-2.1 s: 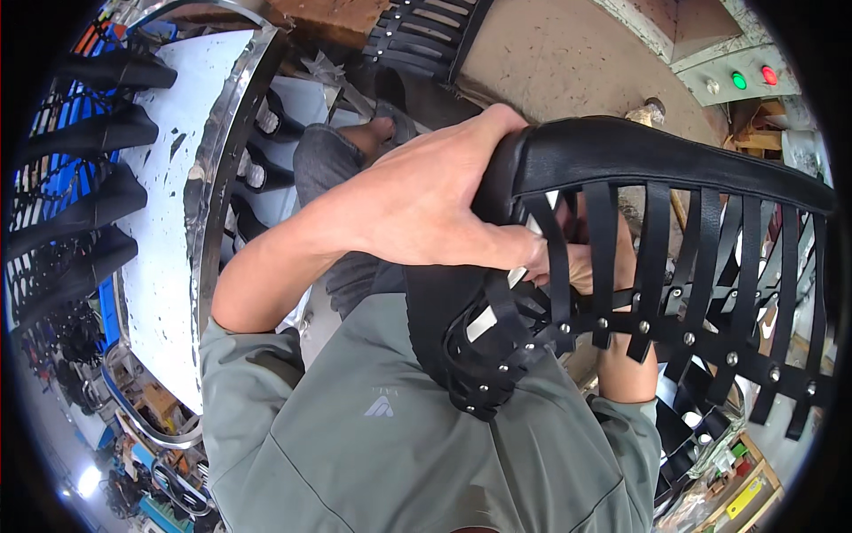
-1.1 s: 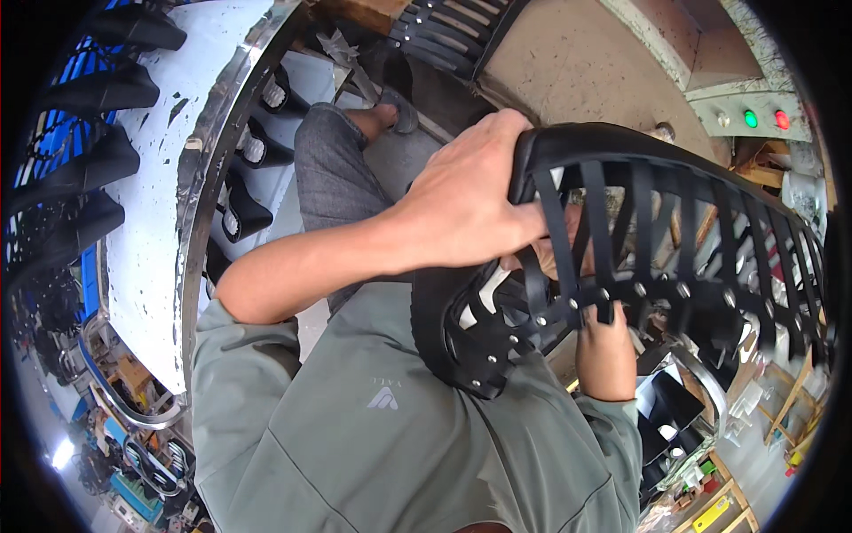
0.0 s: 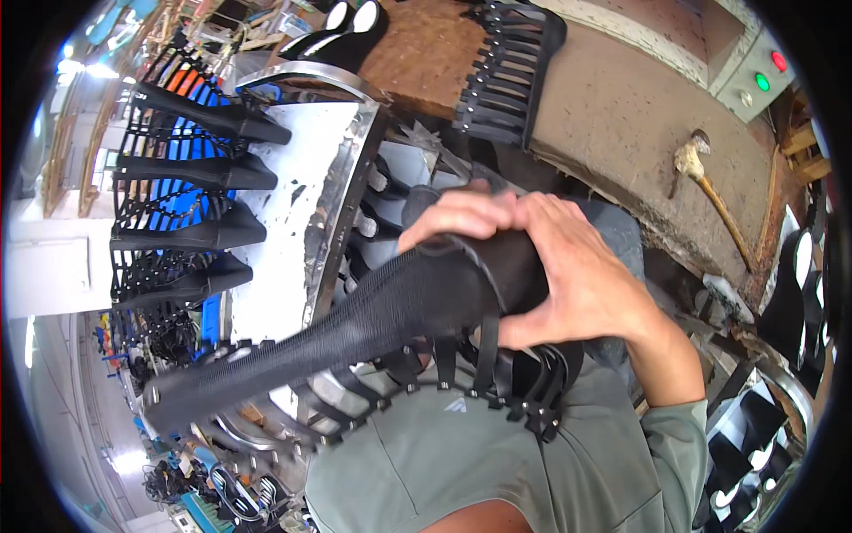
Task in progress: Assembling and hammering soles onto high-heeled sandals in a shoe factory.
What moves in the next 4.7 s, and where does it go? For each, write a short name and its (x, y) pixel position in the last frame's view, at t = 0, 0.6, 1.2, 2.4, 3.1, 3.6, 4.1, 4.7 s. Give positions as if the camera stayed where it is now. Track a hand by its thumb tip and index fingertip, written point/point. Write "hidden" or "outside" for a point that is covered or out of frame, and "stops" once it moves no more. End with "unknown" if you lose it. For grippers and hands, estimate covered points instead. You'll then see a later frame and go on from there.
black gladiator wedge sandal: (419, 320) (434, 297) (492, 362) (475, 164) (590, 383) (567, 401) (577, 375) (563, 290)
left hand: (467, 286)/(483, 232) (505, 210)/(524, 166) (512, 220)/(553, 133) (494, 139)/(516, 154) (549, 202)/(585, 212) (551, 284)/(572, 221) (532, 229)/(559, 204) (442, 228)/(473, 223)
right hand: (500, 325)/(514, 224) (538, 299)/(569, 185) (576, 312)/(582, 210) (553, 206)/(520, 211) (582, 282)/(596, 160) (577, 266)/(625, 161) (564, 232)/(602, 161) (450, 96)/(447, 81)

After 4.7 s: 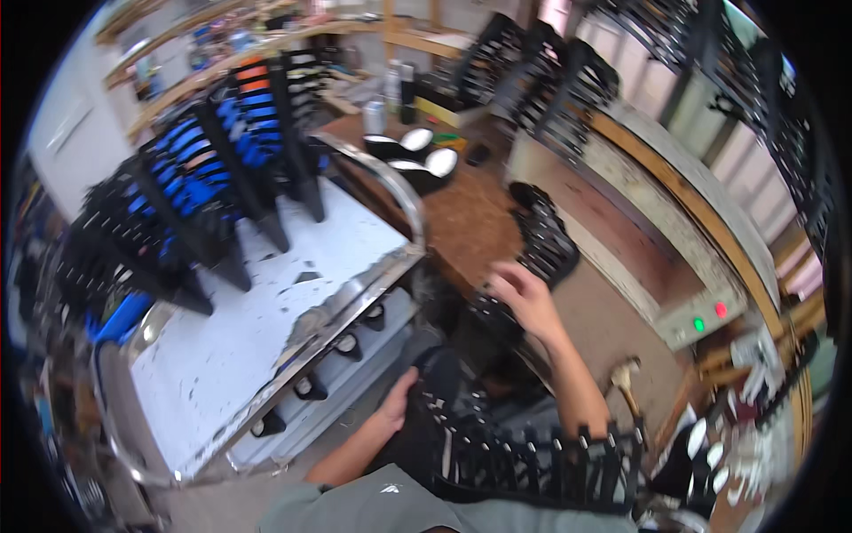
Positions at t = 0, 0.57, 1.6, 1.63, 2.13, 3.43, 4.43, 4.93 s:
black gladiator wedge sandal: (486, 446) (456, 417) (481, 403) (481, 403) (481, 403) (481, 403) (481, 403) (465, 413)
black wedge sole with white top: (426, 171) (426, 171) (447, 181) (451, 182) (461, 170) (618, 228) stops
black wedge sole with white top: (398, 144) (398, 144) (398, 144) (398, 144) (389, 147) (600, 301) (675, 390) (675, 390)
left hand: (415, 372)/(439, 376) (409, 340)/(421, 343) (462, 180)/(433, 183) (472, 177)/(440, 182) (366, 158)/(361, 136) (634, 322)/(621, 296) (483, 336)/(475, 325) (424, 350)/(429, 354)
right hand: (494, 286)/(492, 271) (585, 394)/(583, 385) (487, 234)/(499, 204) (478, 220)/(494, 189) (466, 184)/(478, 173) (608, 339)/(629, 310) (645, 370)/(658, 363) (622, 346)/(628, 337)

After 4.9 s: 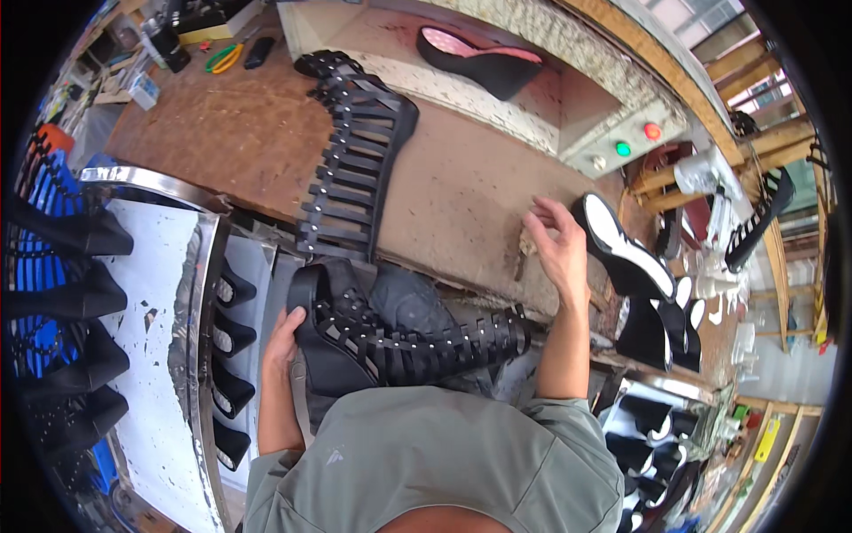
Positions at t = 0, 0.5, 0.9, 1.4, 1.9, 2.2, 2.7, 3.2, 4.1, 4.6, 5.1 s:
black gladiator wedge sandal: (379, 349) (399, 404) (460, 457) (446, 455) (432, 449) (435, 445) (422, 449) (427, 443) (411, 451) (417, 449) (428, 446)
hammer with taped wooden handle: (530, 247) (539, 277) outside outside (363, 505) (350, 514) outside (398, 496) (435, 495) (401, 521) (442, 508)
left hand: (300, 309)/(313, 302) (250, 360)/(275, 311) (331, 444)/(341, 352) (346, 467)/(319, 344) (323, 438)/(305, 334) (333, 437)/(315, 330) (319, 396)/(358, 325) (363, 415)/(365, 342) (295, 400)/(317, 356) (334, 422)/(348, 354) (368, 432)/(368, 348)
right hand: (530, 219)/(536, 202) (547, 248)/(528, 217) (525, 316)/(497, 295) (460, 449)/(418, 410) (424, 483)/(406, 455) (432, 473)/(421, 437) (465, 421)/(430, 390) (460, 461)/(426, 446) (455, 489)/(431, 460) (460, 478)/(445, 452) (452, 475)/(444, 457)

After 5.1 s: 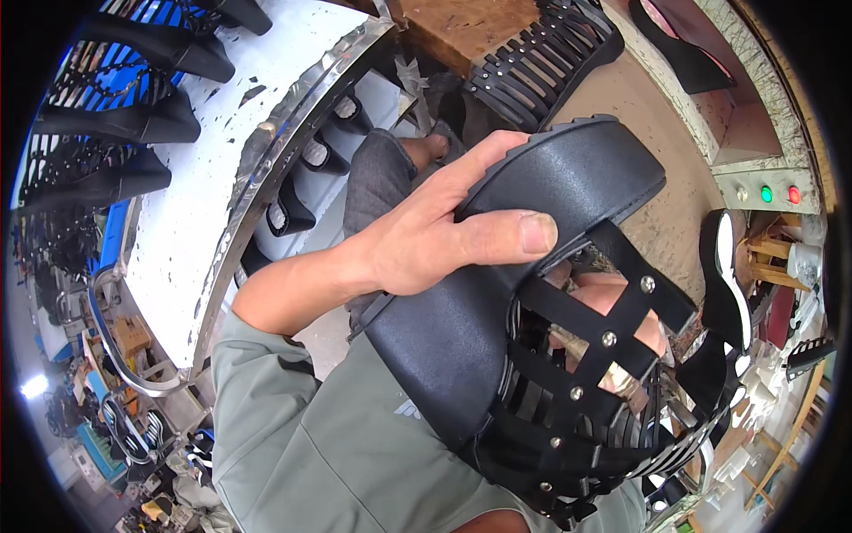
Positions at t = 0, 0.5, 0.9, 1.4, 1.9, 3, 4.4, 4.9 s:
black gladiator wedge sandal: (519, 340) (536, 358) (538, 351) (513, 349) (586, 328) (600, 270) (530, 275) (536, 287)
hammer with taped wooden handle: (623, 380) (680, 370) (666, 383) (607, 306) hidden (680, 288) (581, 380) (589, 384)
left hand: (553, 232)/(562, 165) (556, 246)/(563, 159) (560, 240)/(561, 169) (471, 261)/(476, 223) (477, 335)/(494, 253) (611, 277)/(550, 226) (515, 180)/(510, 216) (526, 186)/(523, 224)
right hand: (568, 372)/(580, 339) (602, 369)/(600, 320) (575, 382)/(583, 329) (559, 316)/(539, 286) (581, 276)/(538, 254) (702, 285)/(654, 238) (540, 380)/(530, 357) (555, 385)/(553, 347)

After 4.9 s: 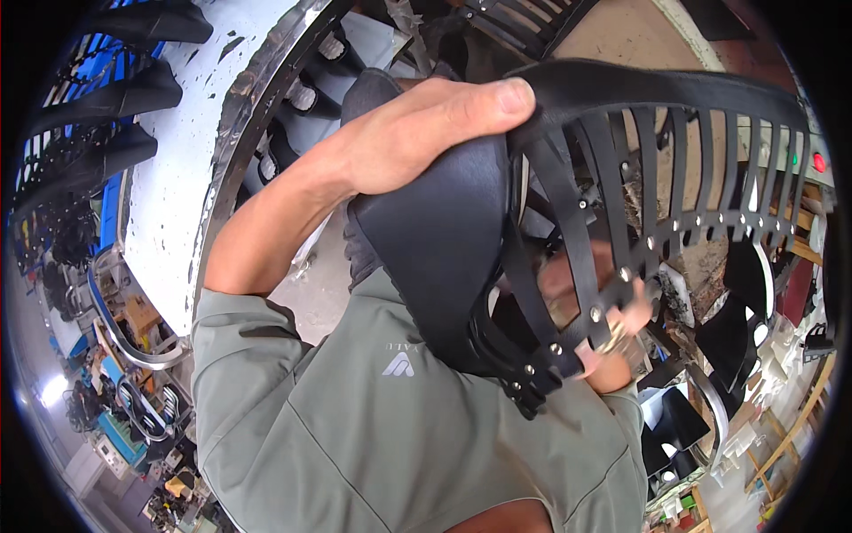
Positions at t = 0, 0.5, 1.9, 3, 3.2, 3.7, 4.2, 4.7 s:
black gladiator wedge sandal: (539, 213) (528, 164) (534, 209) outside outside (700, 65) outside (73, 342)
hammer with taped wooden handle: (610, 333) (602, 315) (584, 386) (693, 144) (695, 171) stops
left hand: (516, 86)/(521, 143) (412, 232)/(486, 191) (424, 199)/(472, 187) (347, 5)/outside (349, 5)/outside (523, 271)/(478, 23) (417, 294)/(279, 100) (124, 317)/(118, 327)
right hand: (566, 334)/(563, 287) (587, 309)/(555, 272) (529, 372)/(521, 324) (690, 145)/(699, 122) (569, 233)/(650, 143) (571, 165)/(604, 116) (569, 155)/(607, 104) (345, 104)/(334, 72)

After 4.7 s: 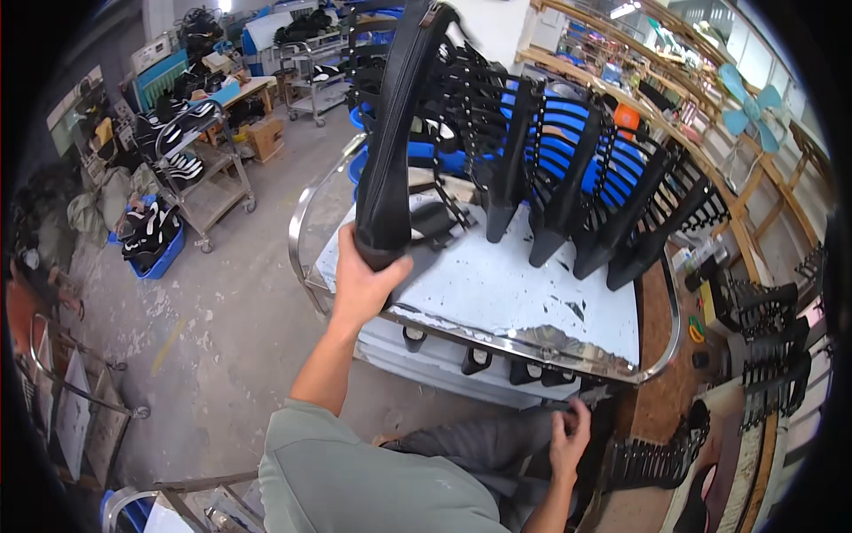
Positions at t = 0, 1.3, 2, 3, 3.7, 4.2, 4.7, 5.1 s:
black wedge sole with white top: (700, 500) (700, 500) (700, 500) (700, 500) (700, 500) (700, 500) (695, 508) (640, 526)
black strappy sandal upper: (662, 456) (662, 456) (662, 456) (662, 456) (679, 418) (674, 469) stops
black strappy sandal upper: hidden hidden hidden hidden (539, 497) (530, 493) (521, 486) (548, 490)
left hand: (411, 258)/(380, 225) (525, 482)/(539, 475) (545, 496)/(564, 490) (719, 400)/(699, 416) (572, 489)/(589, 482) (569, 487)/(600, 473) (578, 485)/(586, 480) (595, 488)/(617, 473)
right hand: (557, 417)/(575, 403) (559, 483)/(561, 479) unknown

